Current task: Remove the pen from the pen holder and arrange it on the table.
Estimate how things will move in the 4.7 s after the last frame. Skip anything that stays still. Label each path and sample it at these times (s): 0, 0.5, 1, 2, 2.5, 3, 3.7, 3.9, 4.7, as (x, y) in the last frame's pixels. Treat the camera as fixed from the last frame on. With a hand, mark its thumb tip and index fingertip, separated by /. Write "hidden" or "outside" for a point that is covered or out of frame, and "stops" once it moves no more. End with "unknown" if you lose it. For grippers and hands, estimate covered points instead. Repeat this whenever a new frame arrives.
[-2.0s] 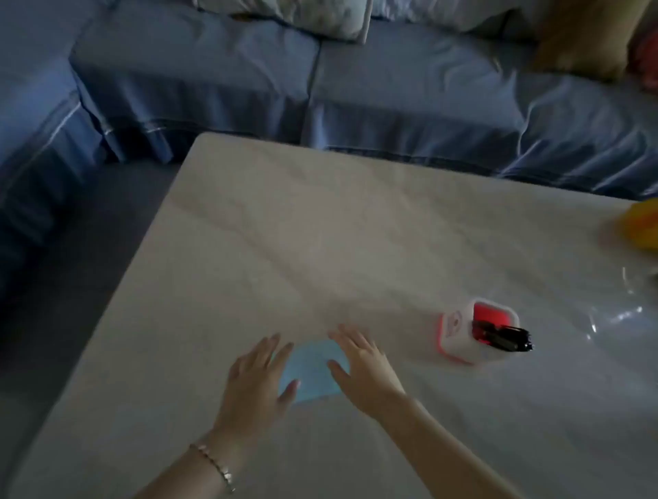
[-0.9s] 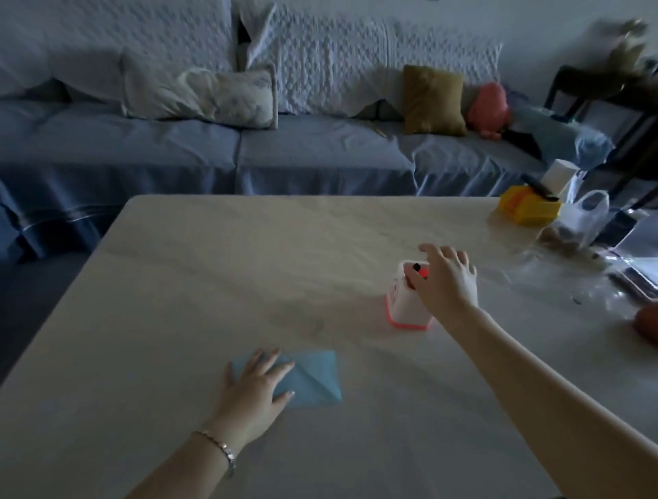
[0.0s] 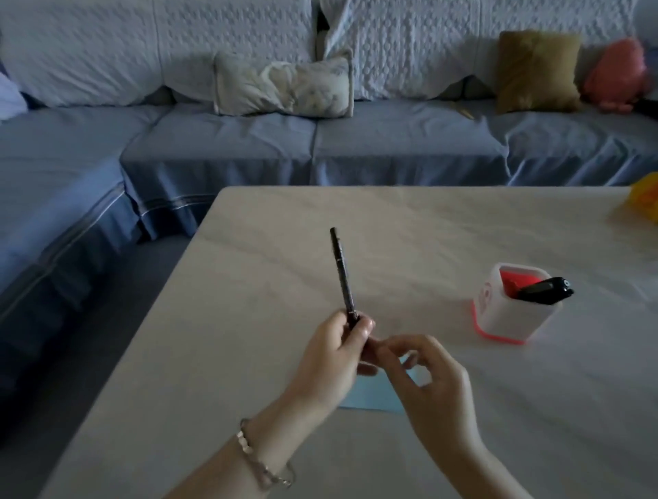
thin black marker: (342, 276) (389, 323) (343, 327) (258, 330) (260, 338) stops
black marker cap: (355, 329) (300, 347) (257, 361) stops
red marker: hidden hidden hidden hidden hidden hidden (385, 295) (366, 284) (343, 327)
left hand: (367, 316)/(376, 329) (352, 348)/(346, 393) (263, 357)/(260, 379) (271, 343)/(269, 328) (361, 341)/(367, 344) (379, 328)/(383, 331) (385, 315)/(399, 329) (360, 310)/(364, 323) (322, 359)/(302, 401)
right hand: (374, 350)/(378, 351) (357, 331)/(352, 363) (330, 335)/(327, 346) (362, 304)/(354, 301) (508, 287)/(509, 288) (503, 285)/(507, 282) (375, 345)/(364, 338) (368, 342)/(369, 304) (317, 328)/(316, 365)

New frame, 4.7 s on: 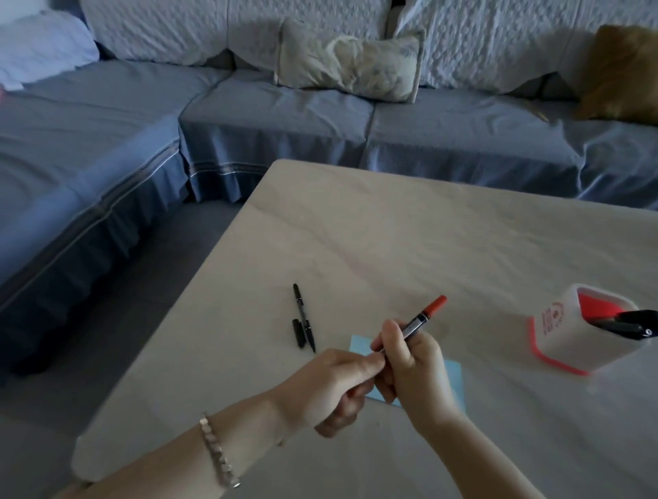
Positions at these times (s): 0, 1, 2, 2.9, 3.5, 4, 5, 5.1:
red marker: (415, 323) (274, 334) (280, 331) stops
red marker cap: hidden (258, 364) (271, 354) stops
gray pen: hidden hidden hidden (469, 332) (428, 320) (425, 313) (379, 303) (379, 303)
gray pen cap: hidden hidden hidden (407, 359) (361, 329) (331, 309) hidden hidden
left hand: (386, 352)/(362, 391) (253, 342)/(246, 351) (406, 375)/(397, 345) (425, 358)/(421, 380) (404, 336)/(392, 362) (332, 304)/(334, 330) (349, 306)/(343, 291) (375, 308)/(377, 301)
right hand: (379, 318)/(378, 357) (271, 341)/(279, 340) (612, 318)/(615, 300) (456, 310)/(451, 320) (396, 322)/(389, 344) (407, 304)/(408, 327) (402, 317)/(400, 312) (473, 313)/(463, 307)

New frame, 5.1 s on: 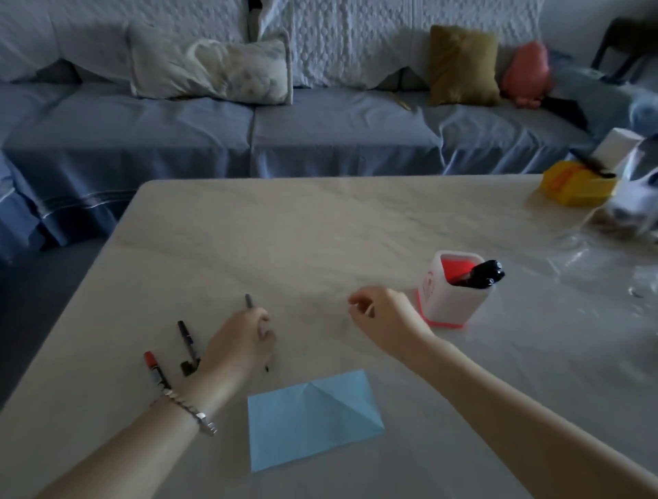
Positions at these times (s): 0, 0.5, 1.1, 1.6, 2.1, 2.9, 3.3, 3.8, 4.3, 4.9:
thin black marker: hidden (482, 278) (373, 304) (317, 305) (349, 329) (306, 313) (300, 320) (304, 305) stops
black marker cap: hidden (486, 278) (387, 304) (293, 338) (273, 334) (249, 330) (288, 337) (288, 333) stops
thin black marker: hidden hidden hidden hidden hidden hidden hidden hidden (485, 265) (320, 287)
left hand: (268, 324)/(271, 316) (312, 335)/(315, 336) (336, 301)/(311, 260) (306, 332)/(307, 347) (323, 345)/(320, 360) (261, 320)/(266, 326) (282, 315)/(284, 316) (327, 322)/(324, 340) (338, 335)/(336, 354) (321, 319)/(328, 325)
right hand: (357, 304)/(350, 299) (478, 278)/(475, 273) (377, 309)/(375, 292) (330, 328)/(331, 314) (319, 335)/(321, 352) (296, 314)/(303, 305) (298, 323)/(301, 323) (439, 276)/(434, 262) (488, 260)/(482, 256) (339, 342)/(330, 321)

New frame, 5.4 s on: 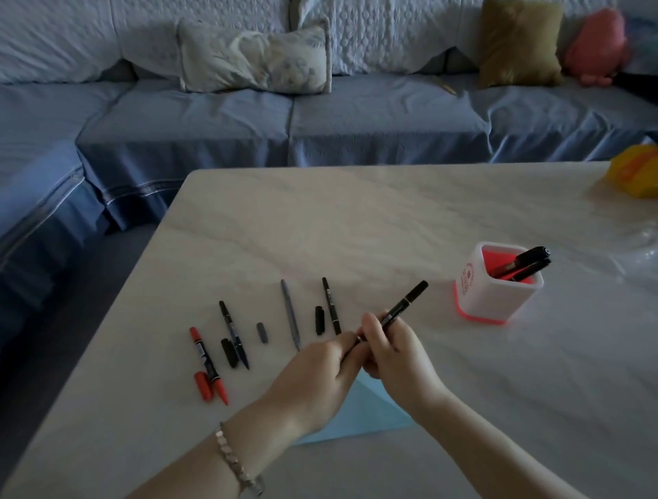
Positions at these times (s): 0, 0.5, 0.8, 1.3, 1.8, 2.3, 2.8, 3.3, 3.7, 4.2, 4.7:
thin black marker: (396, 311) (403, 283) (375, 303) (374, 306) (370, 294) stops
black marker cap: hidden (305, 322) (350, 309) (355, 320) hidden hidden hidden (358, 316) stops
thin black marker: hidden hidden hidden hidden (527, 261) (543, 240) (388, 275) (402, 299) (444, 308) (420, 303) (407, 300)
black marker cap: hidden hidden hidden hidden (540, 254) (539, 242) (363, 310) (342, 318) (328, 323) (395, 315) (392, 318)
left hand: (374, 335)/(384, 351) (316, 314)/(322, 318) (357, 294)/(353, 289) (359, 303)/(355, 295) (370, 304)/(374, 300) (395, 296)/(394, 313) (367, 310)/(370, 330) (379, 324)/(384, 333) (335, 319)/(335, 329) (399, 300)/(394, 296) (390, 304)/(389, 297)
right hand: (362, 314)/(373, 349) (387, 288)/(388, 297) (360, 306)/(372, 309) (370, 306)/(374, 304) (531, 250)/(556, 240) (517, 241)/(524, 230) (383, 296)/(382, 292) (363, 305)/(373, 328) (422, 309)/(426, 322) (399, 304)/(408, 290) (415, 308)/(410, 293)

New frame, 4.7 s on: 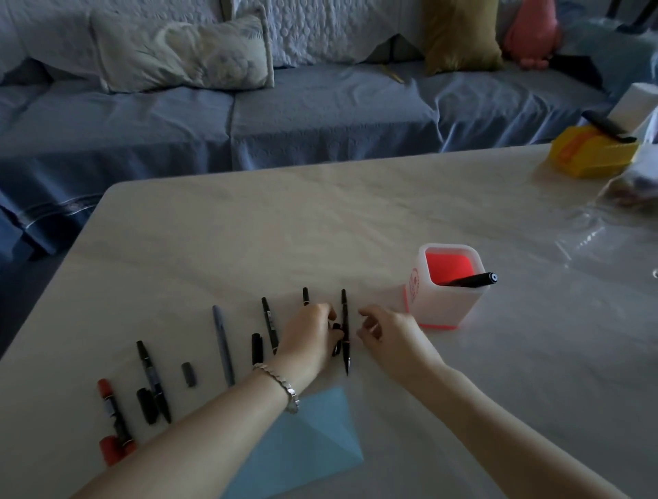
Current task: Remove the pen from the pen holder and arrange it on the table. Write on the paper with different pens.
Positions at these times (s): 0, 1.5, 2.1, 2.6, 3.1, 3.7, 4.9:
thick black marker: (469, 281) (343, 361) (356, 389) (397, 363) (506, 350) (440, 374) (289, 409)
thick black marker cap: hidden hidden hidden (282, 414) (380, 330) (382, 349) (382, 349)
left hand: (334, 322)/(333, 313) (313, 383)/(333, 346) (327, 411)/(346, 400) (312, 405)/(313, 370) (382, 331)/(378, 310) (263, 451)/(257, 426) (255, 497)/(262, 467)
right hand: (360, 326)/(355, 307) (283, 351)/(309, 386) (296, 399)/(332, 417) (345, 356)/(371, 384) (465, 324)/(467, 340) (402, 355)/(407, 376) (255, 392)/(267, 414)

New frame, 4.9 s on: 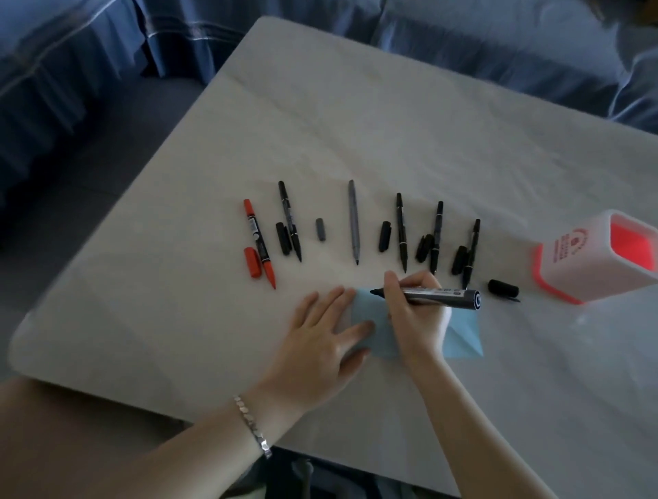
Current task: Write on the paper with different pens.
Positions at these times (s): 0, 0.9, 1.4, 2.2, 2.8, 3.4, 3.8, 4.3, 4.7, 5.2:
thin black marker: (472, 253) (472, 253) (472, 253) (472, 253) (472, 253) (472, 253) (472, 253) (470, 258) (499, 241) (448, 291)
thick black marker: (428, 296) (418, 297) (417, 299) (424, 301) (558, 333) (577, 319) (581, 341) stops
left hand: (363, 349)/(364, 332) (361, 348)/(363, 334) (361, 349)/(364, 333) (361, 348)/(362, 332) (376, 336)/(356, 332) (380, 325)/(386, 313) (372, 324)/(385, 316) (381, 327)/(389, 316) (380, 329)/(386, 320) (373, 338)/(385, 317)
right hand: (389, 270)/(399, 292) (385, 277)/(395, 300) (385, 281)/(397, 304) (393, 286)/(403, 307) (481, 293)/(484, 284) (540, 329)/(526, 291) (498, 263)/(496, 266) (467, 268)/(479, 281) (483, 257)/(497, 277) (405, 271)/(414, 275)

